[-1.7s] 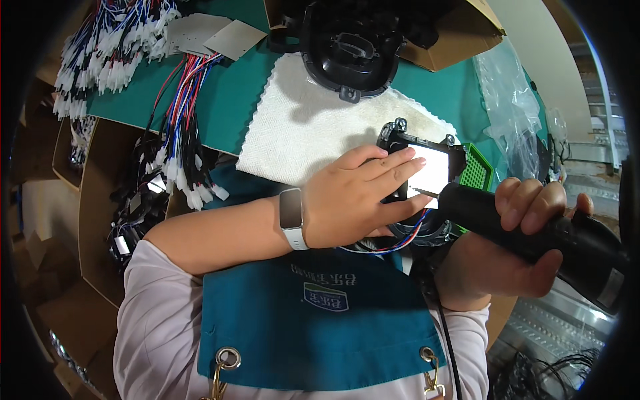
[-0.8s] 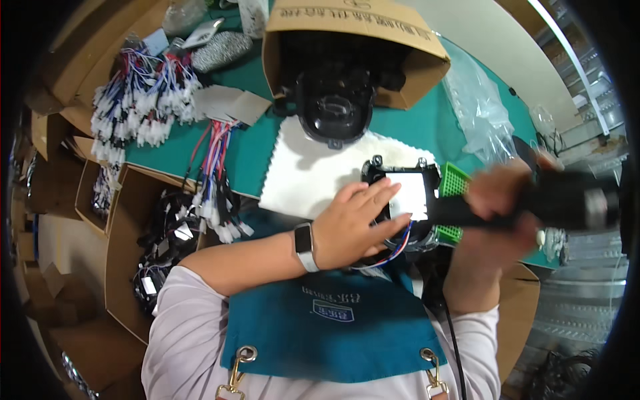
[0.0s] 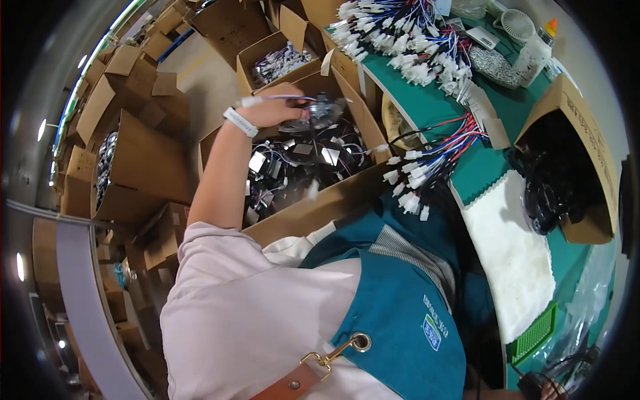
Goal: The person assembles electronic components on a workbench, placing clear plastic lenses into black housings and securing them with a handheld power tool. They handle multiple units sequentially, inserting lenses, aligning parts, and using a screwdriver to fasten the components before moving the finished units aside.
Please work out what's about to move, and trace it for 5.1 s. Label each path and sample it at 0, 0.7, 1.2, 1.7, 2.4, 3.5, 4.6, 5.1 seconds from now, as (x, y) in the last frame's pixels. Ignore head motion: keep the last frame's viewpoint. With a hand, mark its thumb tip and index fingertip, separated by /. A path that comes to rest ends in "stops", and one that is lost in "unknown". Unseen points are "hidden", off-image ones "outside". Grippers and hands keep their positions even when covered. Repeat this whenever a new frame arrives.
black electric screwdriver: (535, 387) outside outside outside (547, 395) (555, 386) (581, 355) (588, 343)
black plastic housing: (548, 195) (548, 195) (550, 202) (528, 278) (528, 278) (528, 278) (522, 281) (521, 281)
LED board with wires: hidden hidden hidden (541, 151) (499, 136) outside (539, 282) (538, 282)
left hand: (301, 119)/(300, 106) (369, 86)/(356, 73) (524, 230)/(526, 228) (488, 273)/(526, 267) (463, 126)/(494, 117) outside (511, 292)/(541, 267) (509, 291)/(543, 270)
right hand: outside/(567, 377) outside/(557, 399) outside unknown

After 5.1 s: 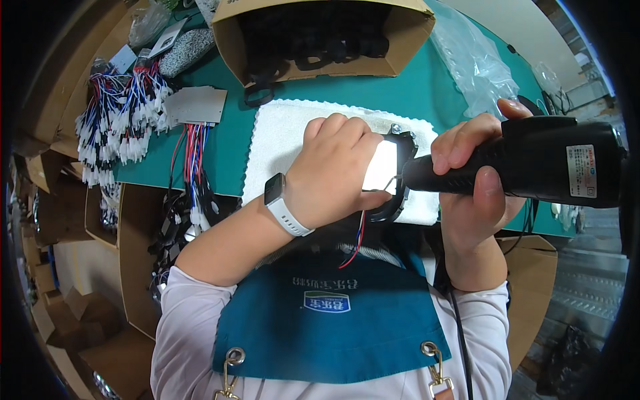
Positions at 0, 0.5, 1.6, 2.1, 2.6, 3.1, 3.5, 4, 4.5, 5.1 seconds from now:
black electric screwdriver: (520, 165) (497, 118) (541, 219) (546, 223) (501, 206) (442, 176) (434, 162) (564, 154) hidden hidden
black plastic housing: (370, 176) (365, 178) (382, 188) (379, 185) (389, 184) (389, 176) (389, 182) (385, 178) (161, 231) (154, 305)
LED board with wires: (377, 166) (376, 169) (395, 178) (393, 172) (388, 176) (388, 170) (388, 171) (386, 175) hidden hidden
left hand: (374, 193)/(381, 140) (372, 198)/(382, 145) (385, 207)/(388, 153) (366, 247)/(390, 189) (368, 247)/(398, 200) (378, 241)/(390, 206) (376, 241)/(393, 205) (377, 227)/(388, 214) (144, 235)/(139, 205) (152, 305)/(151, 308)
right hand: (486, 171)/(497, 89) (447, 149)/(438, 73) (542, 221)/(554, 182) (546, 215)/(563, 198) (553, 280)/(575, 159) (491, 227)/(481, 88) (454, 242)/(413, 94) (571, 151)/(568, 140) (523, 163)/(539, 151) (479, 176)/(491, 167)

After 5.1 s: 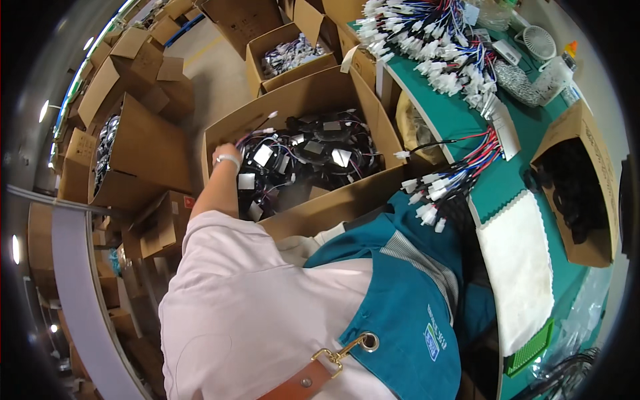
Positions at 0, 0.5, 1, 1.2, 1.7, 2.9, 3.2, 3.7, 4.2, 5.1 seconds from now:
black plastic housing: hidden hidden hidden hidden outside (504, 228) (506, 231) (528, 242) stops
black plastic housing: hidden hidden hidden outside outside (543, 321) (541, 308) (532, 315) stops
left hand: (239, 150)/(234, 150) (284, 114)/(281, 115) (386, 74)/(390, 75) (432, 108)/(436, 116) (495, 212)/(498, 213) (508, 224)/(508, 184) (505, 222)/(520, 168) (514, 315)/(542, 309) (557, 327)/(557, 322) (562, 289)/(560, 283)
right hand: (513, 357)/(522, 361) (440, 368)/(437, 371) (408, 380)/(402, 379) (406, 396)/(403, 395) outside (552, 276)/(550, 259) (554, 301)/(561, 284) (538, 340)/(550, 326) (573, 316)/(577, 310) (570, 311)/(571, 310)

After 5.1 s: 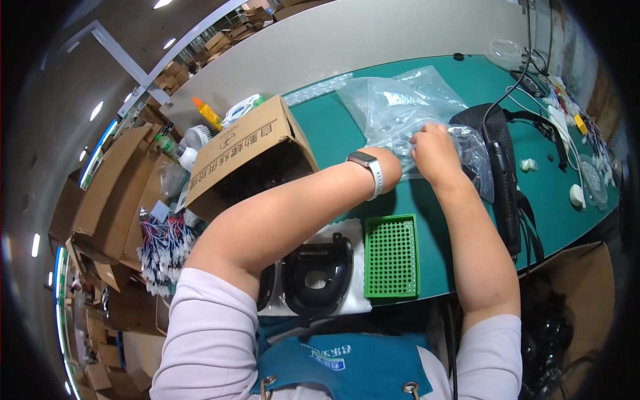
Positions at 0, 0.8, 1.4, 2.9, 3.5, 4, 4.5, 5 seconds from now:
clear plastic lens: hidden hidden hidden (246, 275) (249, 275) (240, 287) (246, 280) (251, 282)
clear plastic lens: hidden hidden hidden hidden (438, 114) (435, 199) (345, 276) (321, 276)
left hand: (378, 177)/(376, 178) (405, 155)/(392, 150) (418, 154)/(401, 141) (251, 289)/(232, 269) (253, 292)/(233, 271) (245, 300)/(221, 279) (248, 293)/(237, 271) (252, 293)/(245, 273)
right hand: (416, 153)/(418, 148) (425, 157)/(422, 154) (427, 160)/(430, 161) (425, 139)/(415, 129) (431, 117)/(435, 107) (437, 197)/(452, 164) (353, 289)/(345, 256) (331, 290)/(311, 246)

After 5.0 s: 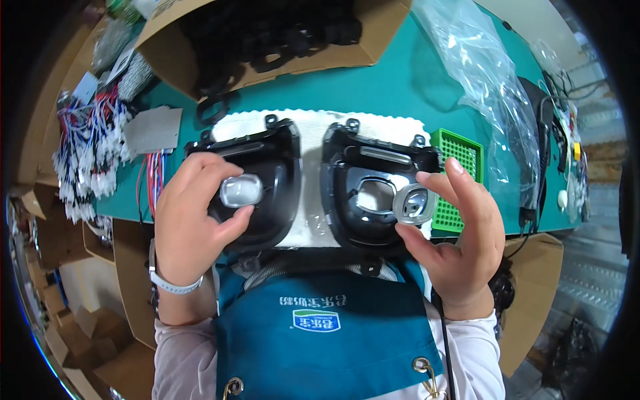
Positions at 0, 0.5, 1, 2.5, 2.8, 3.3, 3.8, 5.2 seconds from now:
clear plastic lens: (414, 204) (438, 225) (416, 235) (375, 197) stops
black plastic retaining ring: hidden hidden hidden hidden hidden hidden (308, 213) (409, 195)
black plastic retaining ring: hidden hidden hidden hidden hidden hidden (336, 291) (317, 286)
left hand: (238, 209)/(231, 174) (235, 211)/(230, 174) (278, 250)/(261, 207) (244, 185)/(248, 140) (265, 77)/(268, 64) (231, 103)/(238, 94) (295, 244)/(317, 251) (295, 312)/(299, 300)
right hand: (405, 220)/(441, 161) (419, 240)/(460, 199) (387, 273)/(473, 210) (433, 222)/(445, 187) (449, 232)/(462, 203) (450, 234)/(465, 205) (399, 278)/(411, 257) (407, 221)/(402, 177)

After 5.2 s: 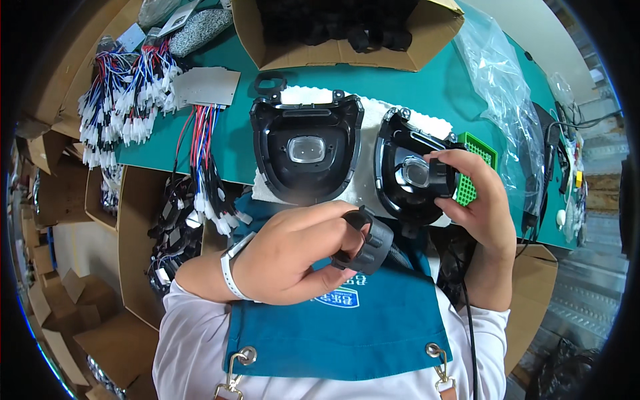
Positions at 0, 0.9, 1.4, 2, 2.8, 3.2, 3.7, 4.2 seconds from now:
black plastic retaining ring: (442, 177) (420, 177) (418, 176) stops
black plastic retaining ring: (365, 242) (364, 244) (360, 244) (348, 227) (329, 194) (314, 143) (317, 150) (314, 151)
left hand: (340, 268)/(348, 253) (336, 265)/(352, 246) (333, 263)/(345, 249) (336, 259)/(326, 248) (316, 230)/(304, 192) (308, 222)/(291, 192) (313, 225)/(294, 196) (299, 212)/(308, 197)
right hand: (436, 201)/(440, 160) (433, 200)/(427, 161) (429, 196)/(418, 157) (429, 201)/(429, 149) (359, 214)/(344, 199) (342, 158)/(340, 146) (341, 164)/(338, 152) (415, 225)/(422, 185)

